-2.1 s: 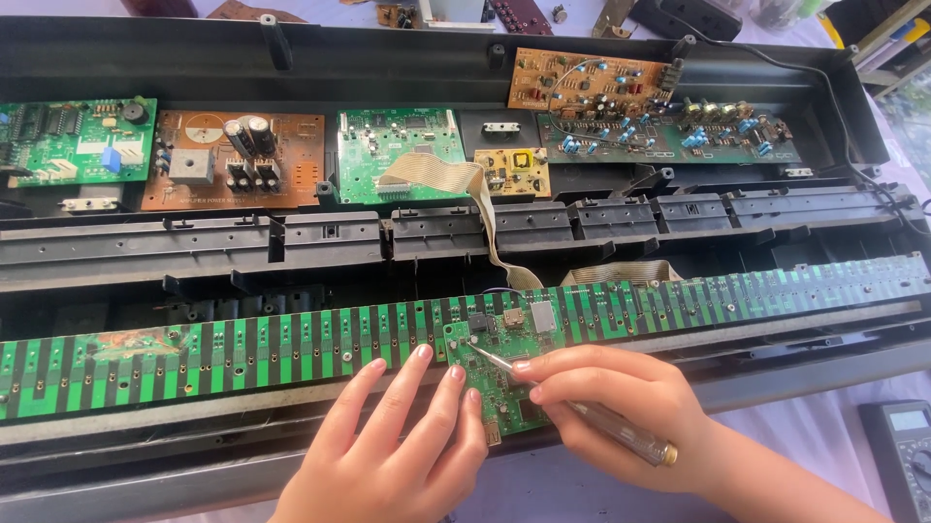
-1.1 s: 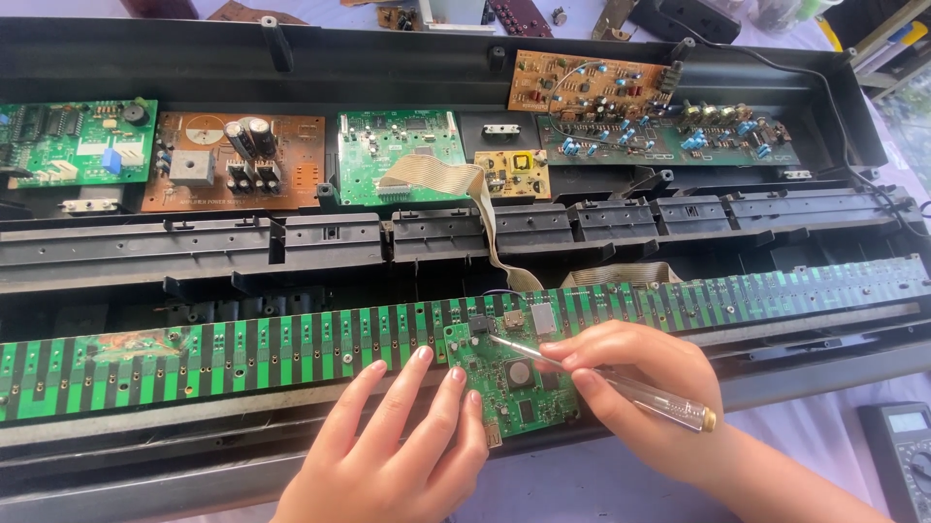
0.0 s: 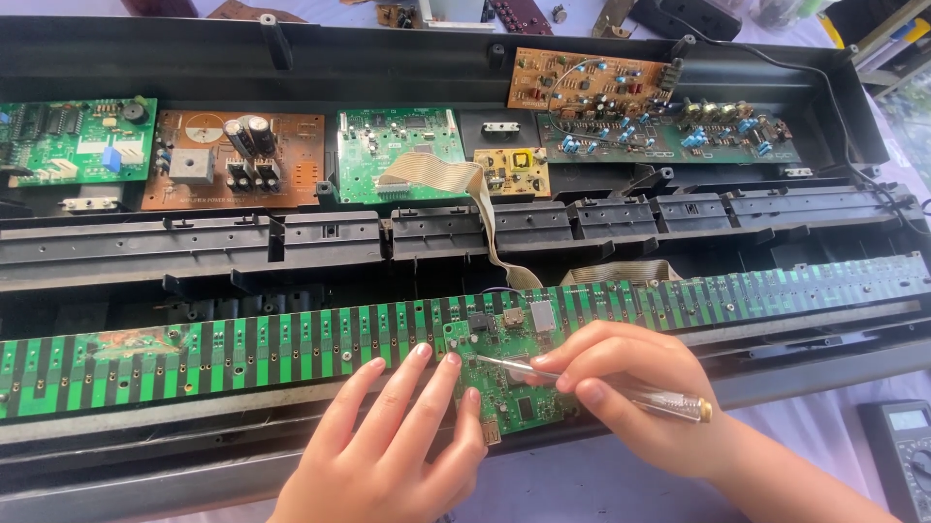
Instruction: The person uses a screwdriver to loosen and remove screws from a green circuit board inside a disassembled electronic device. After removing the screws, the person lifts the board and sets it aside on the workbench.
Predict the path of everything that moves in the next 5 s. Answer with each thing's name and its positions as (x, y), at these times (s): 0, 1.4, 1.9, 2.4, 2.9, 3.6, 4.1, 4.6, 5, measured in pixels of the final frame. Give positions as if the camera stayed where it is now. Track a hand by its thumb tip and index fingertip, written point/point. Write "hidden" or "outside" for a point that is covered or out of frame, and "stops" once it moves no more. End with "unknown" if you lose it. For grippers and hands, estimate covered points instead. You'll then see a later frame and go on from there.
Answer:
clear-handled tester screwdriver: (599, 385) (616, 393) (617, 390) (613, 396) (616, 387) (624, 398) (616, 396) (624, 402) (628, 400)
left hand: (476, 421)/(470, 417) (477, 418)/(467, 415) (480, 416)/(468, 416) (478, 419)/(468, 416) (479, 419)/(468, 416) (478, 415)/(472, 411) (484, 428)/(471, 405) stops
right hand: (584, 380)/(563, 393) (605, 376)/(583, 394) (622, 374)/(600, 396) (629, 387)/(585, 390) (637, 381)/(588, 402) (636, 382)/(592, 415) (622, 392)/(578, 419) (633, 385)/(598, 425) (636, 383)/(600, 424)

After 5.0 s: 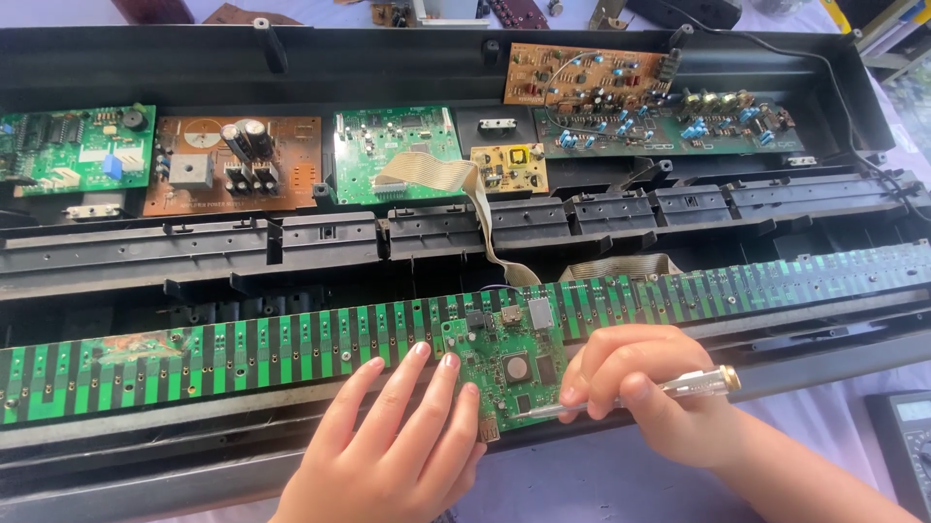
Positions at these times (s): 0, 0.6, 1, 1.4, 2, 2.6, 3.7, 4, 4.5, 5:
clear-handled tester screwdriver: (626, 397) (618, 436) (626, 421) (621, 409) (629, 401) (622, 392) (628, 417) (640, 431) (640, 413) (634, 387)
right hand: (631, 380)/(599, 420) (606, 446)/(577, 457) (646, 430)/(590, 444) (627, 391)/(589, 423) (656, 386)/(589, 408) (640, 380)/(584, 404) (614, 408)/(591, 431) (617, 422)/(596, 440) (630, 387)/(616, 425) (639, 350)/(614, 390)

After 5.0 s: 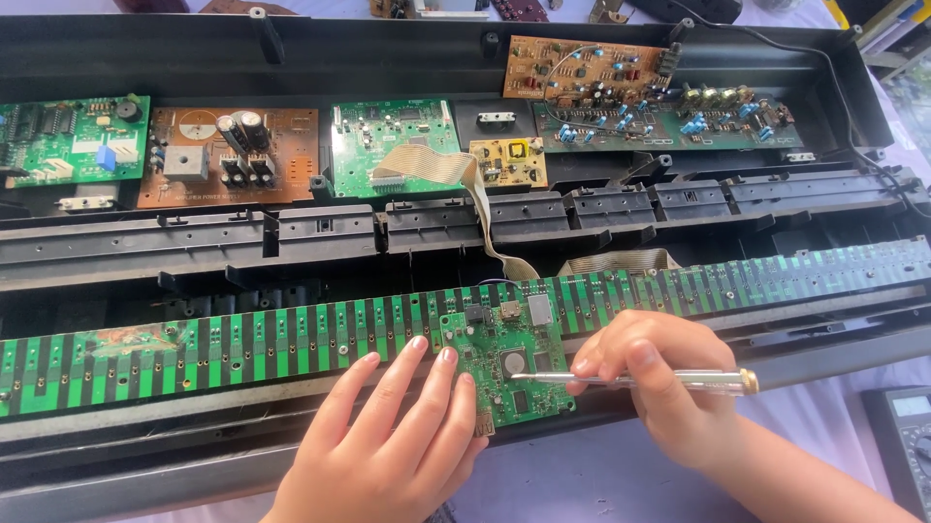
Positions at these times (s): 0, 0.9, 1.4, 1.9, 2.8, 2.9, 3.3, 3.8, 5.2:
clear-handled tester screwdriver: (633, 381) (670, 350) (639, 365) (610, 357) (581, 395) (581, 406) (587, 414) (590, 384) (654, 341)
left hand: (488, 433)/(465, 388) (489, 430)/(466, 386) (483, 418)/(466, 396) (481, 409)/(466, 396) (476, 403)/(467, 398) (477, 408)/(467, 398) (474, 410)/(468, 399) (478, 407)/(466, 396) (478, 403)/(466, 399)
right hand: (639, 344)/(613, 384) (702, 302)/(660, 342) (651, 355)/(604, 378) (603, 367)/(558, 378) (560, 429)/(542, 418) (550, 446)/(541, 421) (559, 461)/(540, 427) (575, 386)/(545, 383) (617, 347)/(611, 327)

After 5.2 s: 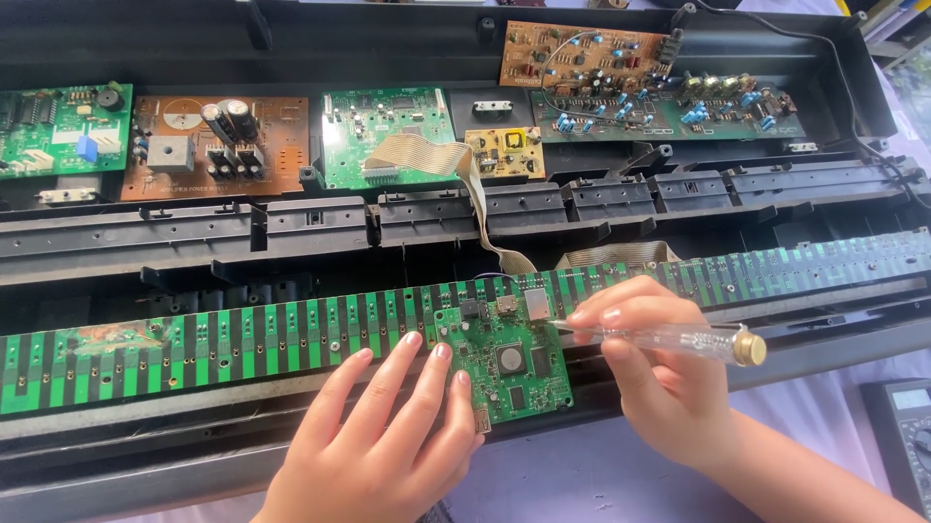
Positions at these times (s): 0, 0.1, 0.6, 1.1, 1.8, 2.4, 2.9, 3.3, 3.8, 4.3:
clear-handled tester screwdriver: (655, 337) (656, 346) (671, 333) (663, 358) (643, 350) (670, 338) (616, 320) (578, 287) (585, 448) (673, 410)
small square green circuit board: (503, 359) (504, 358) (504, 359) (502, 359) (503, 358) (504, 359) (500, 352) (488, 335) (492, 388) (505, 370)
left hand: (473, 401)/(461, 397) (473, 401)/(461, 397) (472, 400)/(462, 398) (469, 400)/(459, 397) (472, 404)/(461, 397) (474, 402)/(462, 398) (476, 402)/(464, 382) (467, 381)/(466, 371) (470, 440)/(468, 434) (475, 422)/(472, 428)
right hand: (616, 342)/(610, 322) (615, 351)/(609, 330) (628, 343)/(626, 324) (616, 360)/(605, 347) (603, 350)/(591, 344) (625, 340)/(611, 332) (582, 325)/(555, 335) (551, 293)/(533, 300) (545, 433)/(534, 415) (617, 407)/(597, 382)

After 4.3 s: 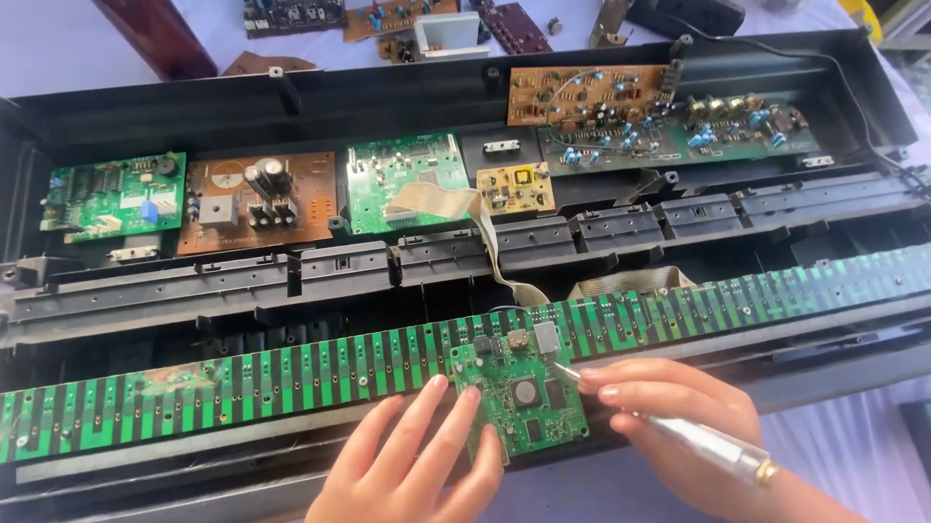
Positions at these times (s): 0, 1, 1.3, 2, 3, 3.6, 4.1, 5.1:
clear-handled tester screwdriver: (669, 423) (743, 329) outside hidden outside outside outside hidden
small square green circuit board: (519, 391) (524, 387) (520, 393) (517, 396) (602, 386) (529, 392) (533, 405) (550, 434)
left hand: (495, 438)/(492, 444) (514, 441)/(501, 441) (498, 449)/(474, 457) (488, 465)/(476, 447) (489, 485)/(479, 391) (491, 472)/(503, 438) (492, 467)/(502, 452) (510, 492)/(522, 476)
right hand: (621, 422)/(603, 400) (732, 344)/(672, 336) outside/(648, 505) outside (661, 421)/(654, 410) (576, 444)/(555, 440) (567, 466)/(572, 446) (654, 495)/(640, 496)

